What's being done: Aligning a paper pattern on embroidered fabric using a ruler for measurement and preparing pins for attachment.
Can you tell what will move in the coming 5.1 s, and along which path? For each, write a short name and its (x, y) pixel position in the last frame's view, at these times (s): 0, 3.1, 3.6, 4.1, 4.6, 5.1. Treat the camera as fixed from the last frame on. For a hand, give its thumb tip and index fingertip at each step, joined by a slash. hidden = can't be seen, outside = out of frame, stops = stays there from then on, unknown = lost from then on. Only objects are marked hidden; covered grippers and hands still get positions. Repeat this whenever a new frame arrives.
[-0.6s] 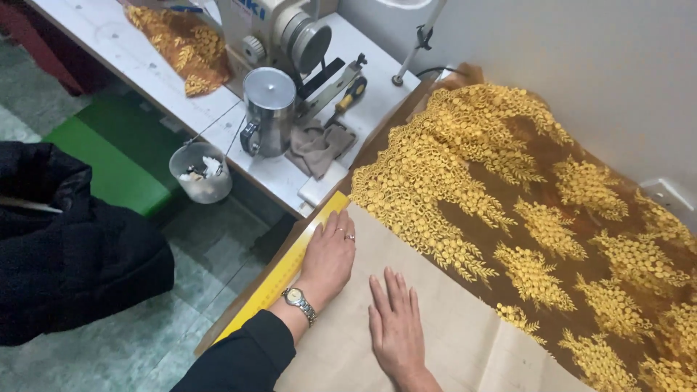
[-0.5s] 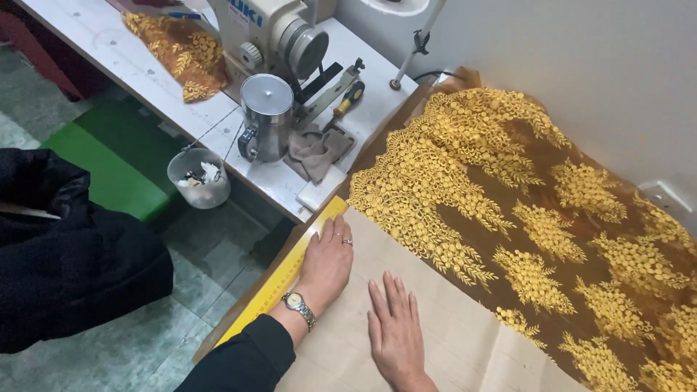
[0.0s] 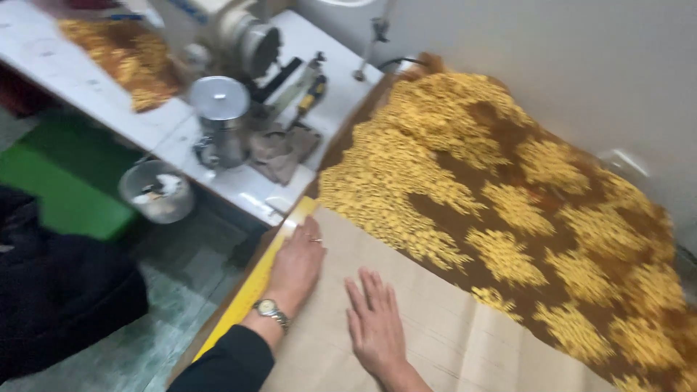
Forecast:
right hand: (350, 310)/(349, 279) outside outside outside outside outside

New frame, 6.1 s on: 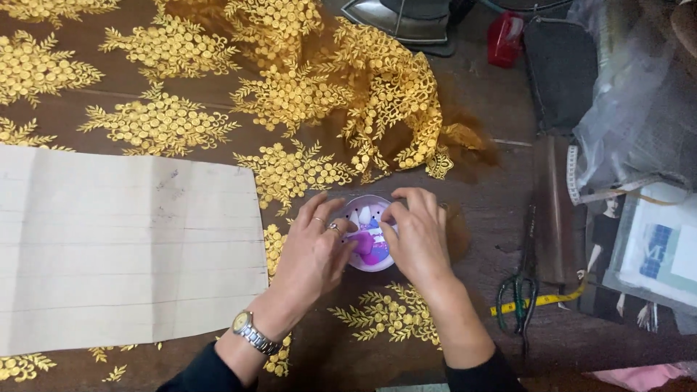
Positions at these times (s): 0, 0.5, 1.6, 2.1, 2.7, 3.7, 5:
small blue tailor's chalk piece: hidden hidden (365, 226) (366, 231) (342, 227) (355, 229) (357, 230)
small razor blade: (378, 235) (378, 235) (378, 235) (378, 235) (384, 239) (374, 217) (364, 225)
left hand: (352, 244)/(352, 233) (352, 241)/(351, 229) (359, 227)/(368, 228) (360, 229)/(370, 235) (338, 227)/(342, 220) (355, 231)/(353, 223) (360, 230)/(360, 223)
right hand: (384, 227)/(384, 224) (377, 230)/(378, 226) (389, 226)/(384, 219) (390, 225)/(374, 217) (384, 247)/(377, 232) (385, 223)/(393, 216) (370, 232)/(368, 226)

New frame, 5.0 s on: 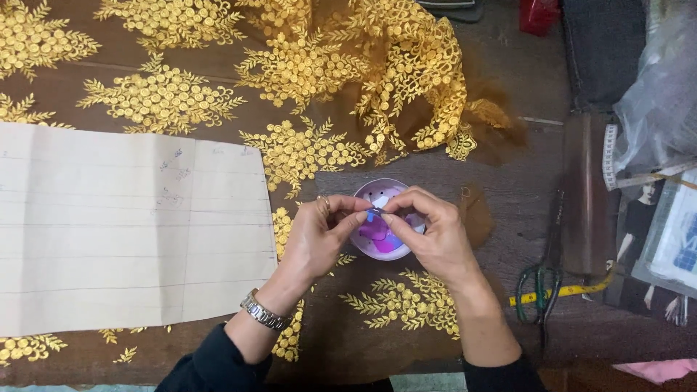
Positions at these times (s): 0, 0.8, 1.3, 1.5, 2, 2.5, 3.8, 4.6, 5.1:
small blue tailor's chalk piece: (370, 216) (371, 216) (369, 216) (369, 216) (371, 215) (272, 243) outside outside outside
left hand: (373, 216)/(374, 207) (374, 215)/(375, 208) (372, 215)/(373, 208) (368, 216)/(369, 210) (372, 217)/(373, 209) (262, 239)/(253, 233) outside outside outside
right hand: (384, 218)/(382, 211) (388, 219)/(386, 213) (385, 221)/(383, 215) (387, 220)/(383, 212) (389, 239)/(379, 231) (273, 252)/(268, 241) outside outside outside

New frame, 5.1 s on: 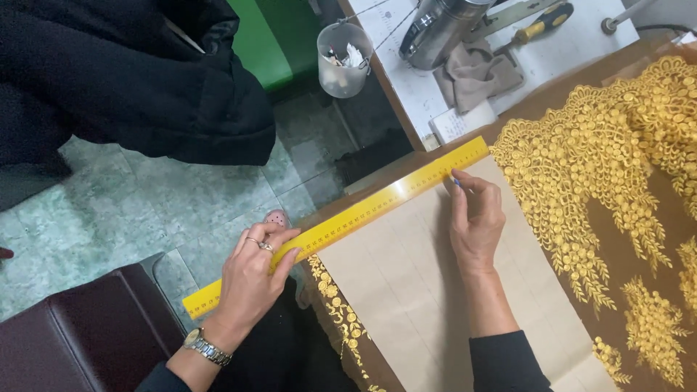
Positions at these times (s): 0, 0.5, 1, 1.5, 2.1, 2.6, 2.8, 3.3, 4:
left hand: (296, 250)/(295, 229) (299, 253)/(295, 229) (298, 252)/(296, 233) (291, 249)/(296, 233) (287, 247)/(297, 233) (290, 248)/(297, 229) (287, 249)/(294, 229) (285, 247)/(292, 230) (281, 242)/(287, 222)
right hand: (455, 185)/(461, 182) (452, 186)/(458, 182) (452, 186)/(455, 182) (445, 184)/(448, 180) (446, 183)/(449, 179) (453, 182)/(455, 171) stops

